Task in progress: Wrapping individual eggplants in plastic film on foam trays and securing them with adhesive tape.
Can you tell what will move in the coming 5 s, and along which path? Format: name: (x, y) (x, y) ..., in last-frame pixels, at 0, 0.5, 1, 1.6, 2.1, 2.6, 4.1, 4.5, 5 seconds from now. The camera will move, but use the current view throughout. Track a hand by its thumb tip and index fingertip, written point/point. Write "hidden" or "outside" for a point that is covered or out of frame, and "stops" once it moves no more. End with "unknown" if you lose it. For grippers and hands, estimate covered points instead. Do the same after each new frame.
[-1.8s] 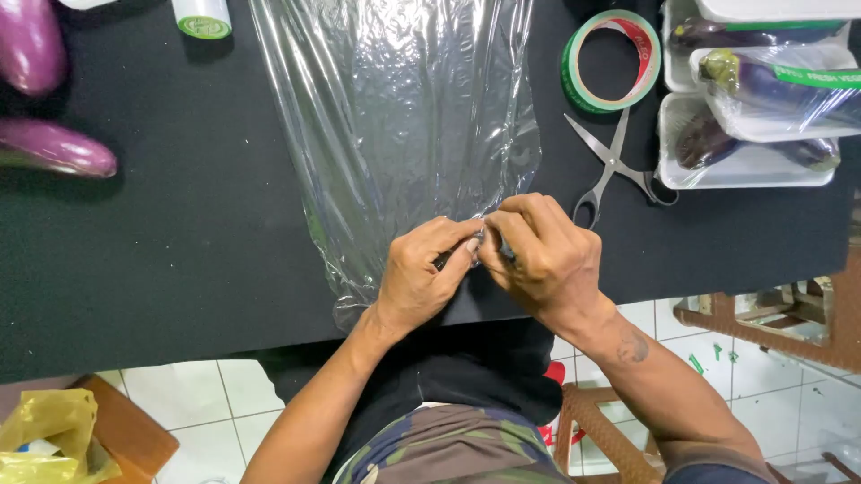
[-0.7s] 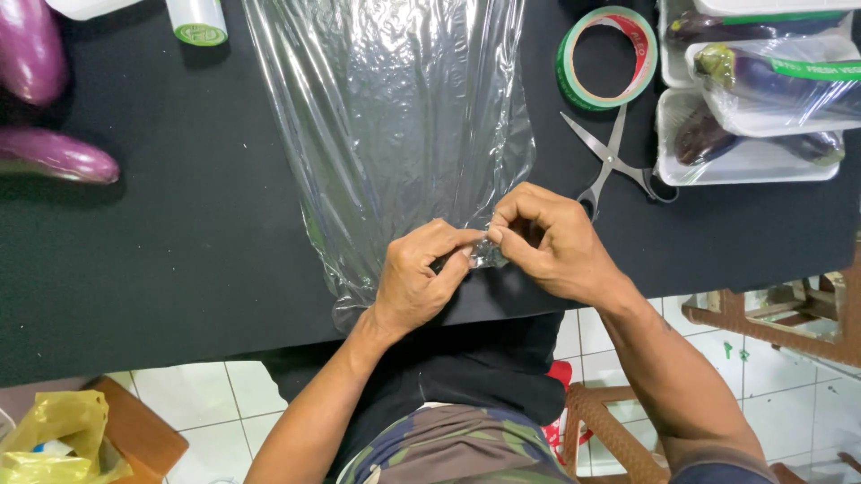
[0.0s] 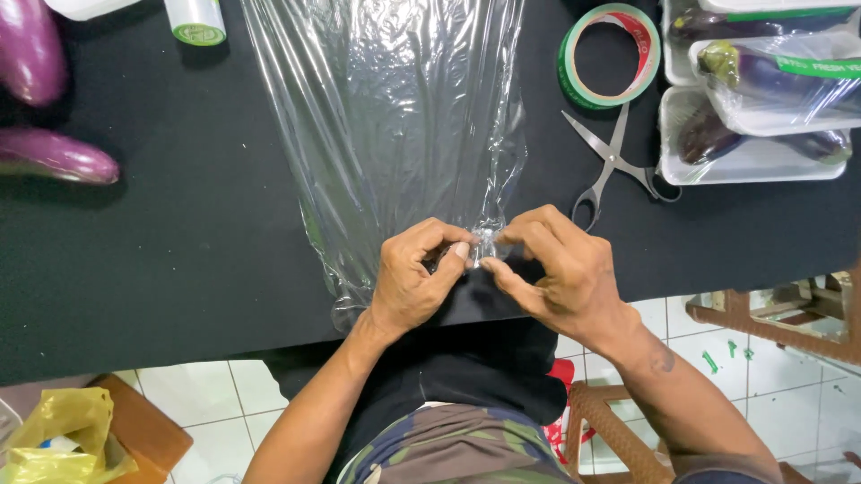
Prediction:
clear plastic film sheet: (393, 141) (393, 144) (394, 139) (407, 143) (410, 167) (419, 167) (394, 146) stops
white foam tray: (91, 7) (91, 7) (91, 7) (91, 7) (91, 7) (91, 7) outside (378, 109) (365, 244)
left hand: (463, 244)/(474, 243) (479, 251)/(484, 246) (499, 272)/(510, 250) (396, 301)/(386, 259) (359, 321)/(336, 287) (345, 333)/(316, 287) outside (373, 302)/(361, 263) outside
right hand: (489, 255)/(497, 243) (498, 237)/(495, 243) (532, 260)/(513, 218) (527, 275)/(532, 279) (525, 313)/(540, 280) (517, 325)/(536, 301) (603, 232)/(609, 233) (465, 269)/(494, 157) (432, 255)/(431, 221)

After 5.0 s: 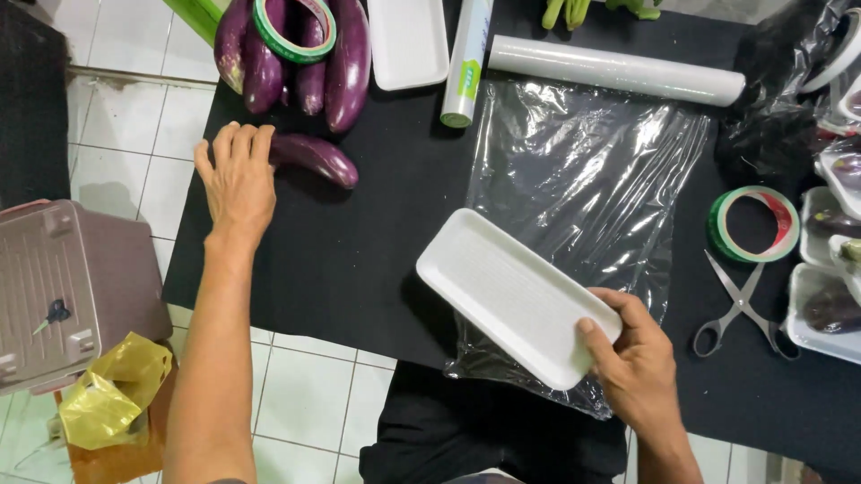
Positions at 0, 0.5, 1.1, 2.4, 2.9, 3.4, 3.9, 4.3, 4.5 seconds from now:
clear plastic film sheet: (581, 222) (581, 222) (581, 222) (581, 222) (587, 232) (569, 240) (643, 233) (688, 244) (682, 246)
white foam tray: (518, 298) (315, 186) (315, 186) (315, 186) (315, 186) (315, 186) (365, 205) (489, 248) (498, 251)
curved purple eggplant: (296, 151) (365, 231) (359, 257) (314, 182) (314, 182) (314, 182) (360, 205) (498, 246) (503, 251)
left hand: (266, 169)/(268, 132) (323, 245)/(329, 209) (328, 244)/(319, 195) (396, 245)/(383, 221) (466, 309)/(459, 281) (341, 235)/(268, 148) (345, 259)/(340, 171) (471, 297)/(485, 209) (476, 296)/(488, 209)
right hand: (586, 323)/(585, 298) (435, 298)/(451, 213) (399, 322)/(408, 281) (681, 346)/(681, 339) (679, 340)/(674, 347) (633, 371)/(633, 346) (792, 360)/(769, 370) outside outside

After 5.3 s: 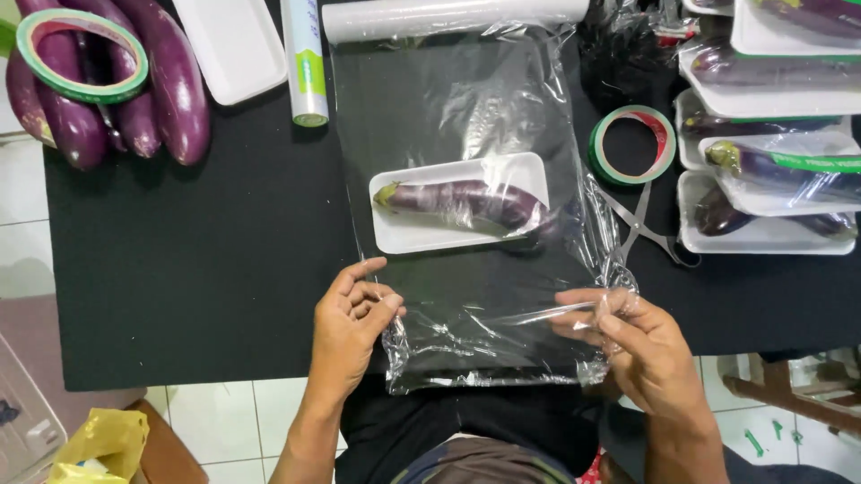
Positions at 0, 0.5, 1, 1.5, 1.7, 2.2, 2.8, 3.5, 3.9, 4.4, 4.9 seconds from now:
clear plastic film sheet: (471, 208) (462, 204) (467, 215) (463, 202) (460, 196) (459, 194) (464, 193) (462, 195) (462, 192) (459, 186) (477, 115)
white roll of cling film: (455, 16) (455, 16) (455, 16) (450, 14) (454, 1) (470, 4) stops
white foam tray: (460, 203) (460, 203) (460, 203) (460, 203) (460, 203) (460, 203) (460, 203) (460, 203) (460, 203) (461, 204) (479, 75)
curved purple eggplant: (461, 199) (461, 199) (461, 199) (461, 199) (461, 199) (461, 199) (461, 199) (461, 199) (461, 199) (464, 197) (483, 64)
left hand: (396, 298)/(385, 264) (377, 308)/(382, 300) (355, 239)/(337, 211) (359, 203)/(345, 170) (360, 204)/(344, 172) (373, 245)/(356, 213) (369, 248)/(353, 219) (370, 244)/(358, 217) (365, 242)/(357, 219) (391, 201)/(378, 202) (374, 62)/(365, 67)
right hand: (601, 308)/(583, 315) (574, 315)/(569, 319) (592, 208)/(594, 191) (495, 34)/outside (499, 15)/outside (565, 242)/(564, 244) (582, 239)/(584, 226) (586, 222)/(585, 226) (578, 214)/(571, 219) (531, 207)/(550, 202) (589, 76)/(606, 85)

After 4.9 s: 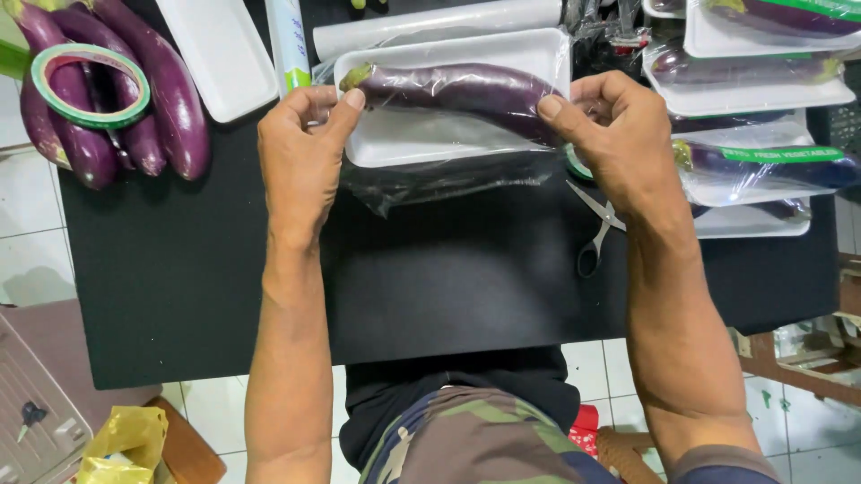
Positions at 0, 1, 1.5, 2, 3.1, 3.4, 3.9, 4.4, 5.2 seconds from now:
clear plastic film sheet: (451, 134) (452, 192) (456, 201) (457, 204) (461, 201) (462, 203) (461, 208) (460, 203) (466, 208)
white foam tray: (452, 98) (464, 261) (467, 269) (461, 267) stops
curved purple eggplant: (455, 89) (466, 258) (471, 269) stops
left hand: (357, 95)/(350, 96) (392, 268)/(385, 266) (382, 256)/(387, 270) (349, 242)/(364, 225) (394, 236)/(394, 231) (394, 238)/(388, 241) (370, 214)/(369, 217) (475, 331)/(481, 247) (487, 299)/(522, 238)
right hand: (545, 101)/(563, 105) (521, 272)/(543, 260) (525, 283)/(548, 272) (535, 208)/(541, 192) (543, 234)/(546, 234) (541, 237)/(543, 242) (540, 248)/(539, 256) (547, 258)/(550, 250) (552, 254)/(556, 259)

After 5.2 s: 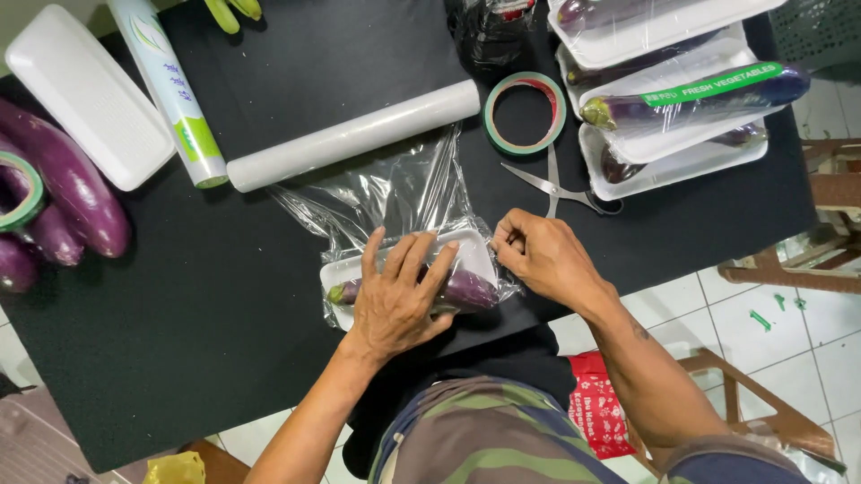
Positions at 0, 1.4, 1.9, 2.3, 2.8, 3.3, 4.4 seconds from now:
white roll of cling film: (354, 136) (347, 139) (338, 106) (333, 98) (334, 99) (327, 98) (326, 101)
black-handled scissors: (554, 191) (554, 191) (543, 213) (564, 243) (557, 214) (521, 207) (513, 183)
left hand: (445, 305)/(456, 242) (351, 149)/(337, 96) (350, 86)/(323, 66) (351, 100)/(331, 86) (379, 99)/(350, 74) (378, 100)/(340, 59) (461, 146)/(467, 159)
right hand: (497, 246)/(503, 249) (550, 248)/(574, 197) (538, 266)/(565, 212) (587, 283)/(587, 240) (566, 261)/(574, 226) (522, 247)/(547, 211) (527, 224)/(550, 191)

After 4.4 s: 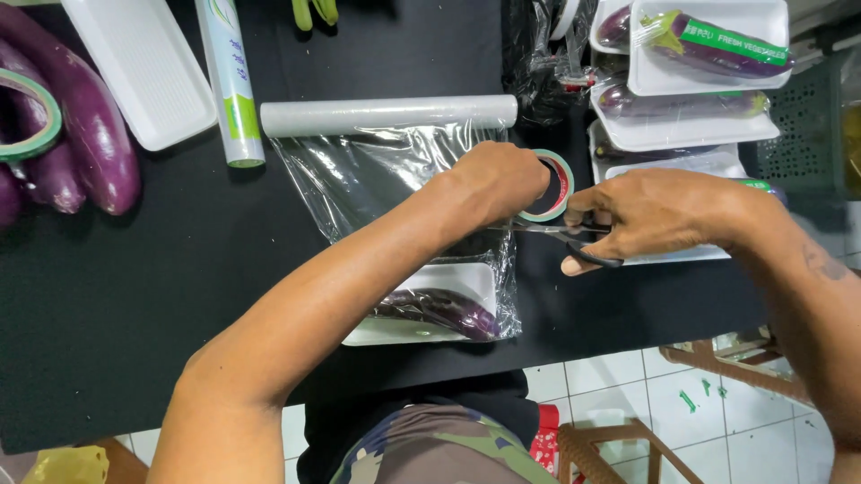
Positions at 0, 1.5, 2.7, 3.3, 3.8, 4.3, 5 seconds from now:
clear plastic film sheet: (424, 229) (409, 248) stops
black-handled scissors: (554, 231) (497, 224) (479, 222) (441, 220) (417, 220) (388, 223) (349, 226)
left hand: (502, 187)/(505, 200) (423, 124)/(442, 93) (424, 125)/(442, 86) (424, 126)/(438, 90) (384, 115)/(386, 88) (386, 116)/(387, 92) (385, 115)/(386, 100)
right hand: (568, 270)/(587, 245) (527, 255)/(521, 242) (508, 251)/(500, 241) (464, 247)/(459, 234) (445, 247)/(440, 239) (409, 252)/(413, 244) (358, 255)/(368, 238)

